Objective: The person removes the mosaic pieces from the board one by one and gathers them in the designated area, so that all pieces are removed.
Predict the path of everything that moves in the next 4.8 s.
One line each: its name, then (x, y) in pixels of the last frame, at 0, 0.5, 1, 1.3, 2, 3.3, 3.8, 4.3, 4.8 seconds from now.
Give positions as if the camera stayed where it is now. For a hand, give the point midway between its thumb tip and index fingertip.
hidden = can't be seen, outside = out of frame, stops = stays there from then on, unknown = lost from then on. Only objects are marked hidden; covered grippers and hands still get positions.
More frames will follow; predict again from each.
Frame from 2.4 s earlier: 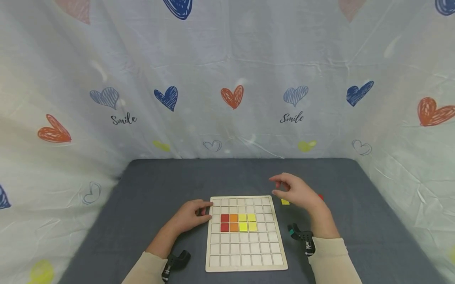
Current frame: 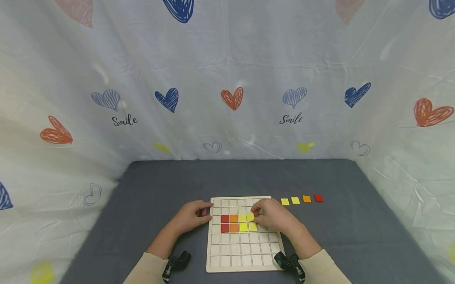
yellow square mosaic tile: (251, 218) (256, 205) (277, 192) (290, 189) (291, 204) (288, 212) stops
right hand: (250, 218) (258, 207) (279, 194) (293, 190) (291, 204) (292, 201) (278, 195) (254, 204) (243, 218)

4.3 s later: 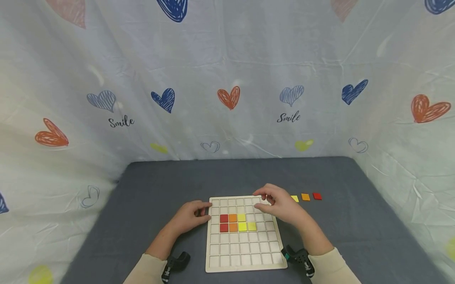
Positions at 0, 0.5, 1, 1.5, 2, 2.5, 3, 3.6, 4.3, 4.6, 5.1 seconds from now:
yellow square mosaic tile: (242, 218) (242, 218) (241, 218) (241, 217) (246, 205) (265, 191) (283, 186) (300, 190) (299, 205) stops
right hand: (252, 203) (242, 217) (243, 218) (242, 218) (247, 207) (266, 194) (286, 189) (301, 191) (301, 206) (300, 209) (302, 203)

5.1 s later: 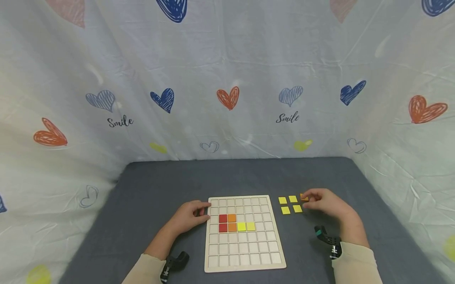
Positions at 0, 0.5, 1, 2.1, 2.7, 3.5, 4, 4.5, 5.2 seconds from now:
orange square mosaic tile: (232, 218) (232, 218) (232, 218) (232, 218) (232, 218) (232, 214) (243, 202) (266, 187) (298, 180)
right hand: (301, 202) (299, 183) (275, 184) (234, 217) (233, 219) (232, 215) (245, 204) (269, 190) (300, 182)

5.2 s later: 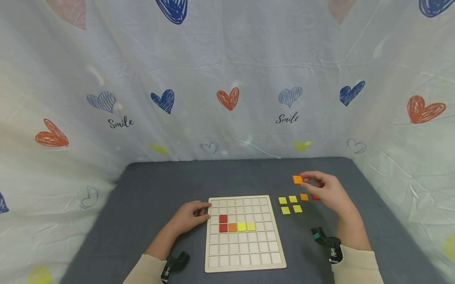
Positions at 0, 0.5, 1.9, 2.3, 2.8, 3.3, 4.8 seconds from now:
orange square mosaic tile: (298, 180) (310, 188) (309, 206) stops
right hand: (300, 182) (311, 190) (311, 205) (309, 194) (296, 186) (275, 189) (226, 218)

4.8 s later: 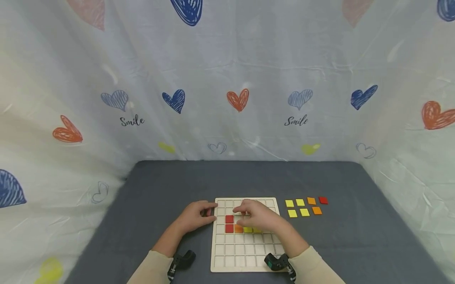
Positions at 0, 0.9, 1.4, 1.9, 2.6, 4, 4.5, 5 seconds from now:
red square mosaic tile: (230, 219) (229, 219) (229, 218) (240, 205) (267, 190) (326, 188) (332, 202) (329, 208)
right hand: (233, 218) (231, 219) (231, 218) (241, 207) (270, 192) (329, 190) (333, 204) (331, 208)

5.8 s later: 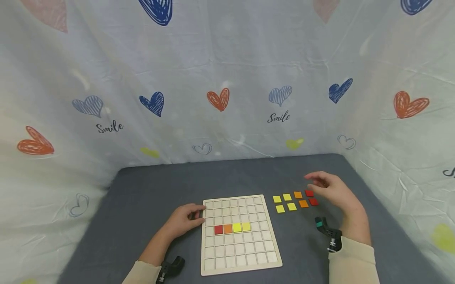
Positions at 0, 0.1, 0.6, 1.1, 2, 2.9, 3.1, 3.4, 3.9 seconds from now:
yellow square mosaic tile: (246, 226) (246, 226) (246, 226) (246, 226) (246, 227) (258, 210) (263, 209) (272, 207) (280, 208)
right hand: (304, 183) (301, 183) (277, 187) (257, 211) (246, 229) (259, 214) (265, 211) (273, 209) (282, 210)

